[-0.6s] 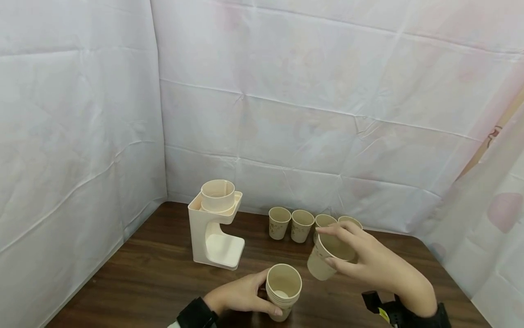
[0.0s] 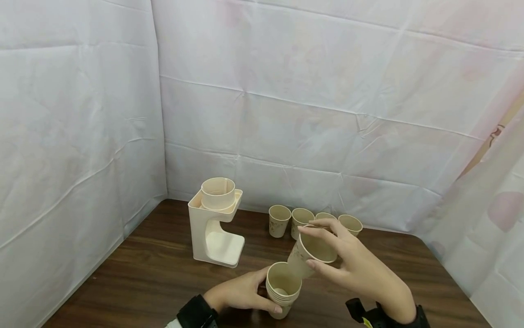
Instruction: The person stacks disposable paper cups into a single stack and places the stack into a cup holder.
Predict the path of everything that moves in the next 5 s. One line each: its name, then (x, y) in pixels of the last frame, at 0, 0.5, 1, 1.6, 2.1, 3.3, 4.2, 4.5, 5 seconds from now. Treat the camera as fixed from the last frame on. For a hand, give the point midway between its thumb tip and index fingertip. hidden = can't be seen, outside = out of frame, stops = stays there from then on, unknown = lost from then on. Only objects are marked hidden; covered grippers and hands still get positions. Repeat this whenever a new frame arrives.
beige paper cup: (309, 253) (297, 259) (292, 265) (285, 279) stops
right hand: (304, 249) (291, 259) (284, 267) (276, 283) (273, 289) (276, 290) (303, 271) (312, 258) (331, 239)

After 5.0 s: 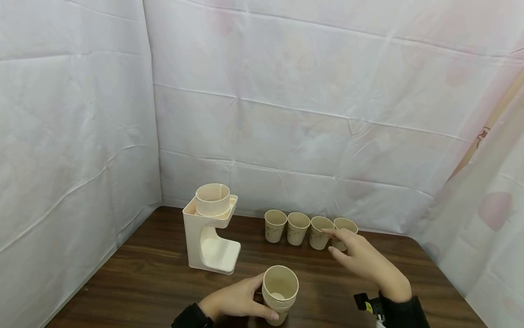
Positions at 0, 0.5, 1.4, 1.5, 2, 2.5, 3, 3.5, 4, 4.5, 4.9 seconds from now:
beige paper cup: (345, 228) (345, 228) (341, 234) (341, 234) (341, 234) (342, 234) (342, 234) (344, 237) (348, 239) (347, 243) (344, 245)
right hand: (326, 241) (338, 231) (344, 225) (343, 225) (339, 226) (336, 226) (338, 227) (340, 227) (345, 228) (343, 233) (339, 234)

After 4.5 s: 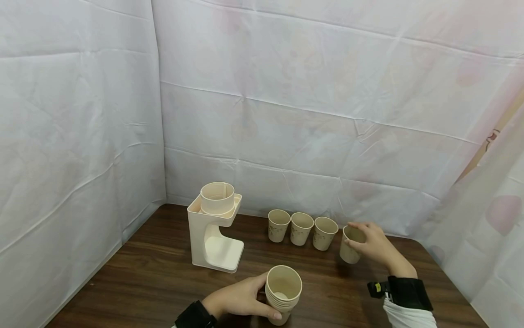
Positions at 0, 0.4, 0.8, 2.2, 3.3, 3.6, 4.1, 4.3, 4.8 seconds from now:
beige paper cup: (352, 244) (349, 246) (341, 246) (299, 259) (290, 275) (287, 279) (284, 284) stops
right hand: (347, 234) (343, 235) (335, 237) (295, 256) (281, 274) (276, 284) (272, 292) stops

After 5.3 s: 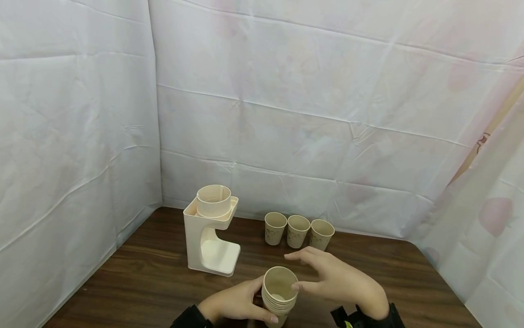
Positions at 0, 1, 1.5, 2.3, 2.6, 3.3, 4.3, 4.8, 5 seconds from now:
right hand: (289, 276) (316, 242) (318, 236) (316, 227) (315, 227) (316, 228) (322, 232) stops

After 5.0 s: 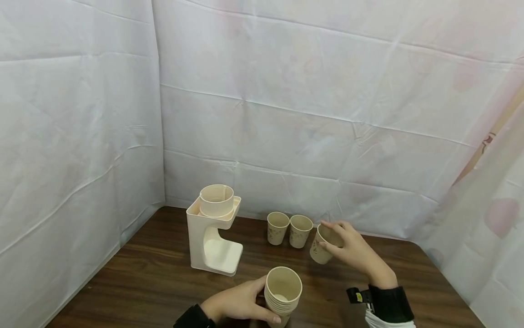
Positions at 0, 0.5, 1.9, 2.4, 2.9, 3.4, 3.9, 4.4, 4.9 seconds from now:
beige paper cup: (324, 244) (320, 248) (290, 273) (286, 279) (284, 284) stops
right hand: (321, 234) (318, 239) (285, 272) (279, 285) (273, 292) (273, 293) (277, 288) (289, 262) (296, 246)

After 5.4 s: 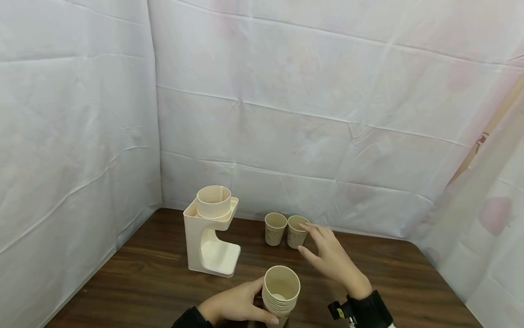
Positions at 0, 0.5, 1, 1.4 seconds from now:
right hand: (299, 239) (300, 237) (299, 229) (297, 227)

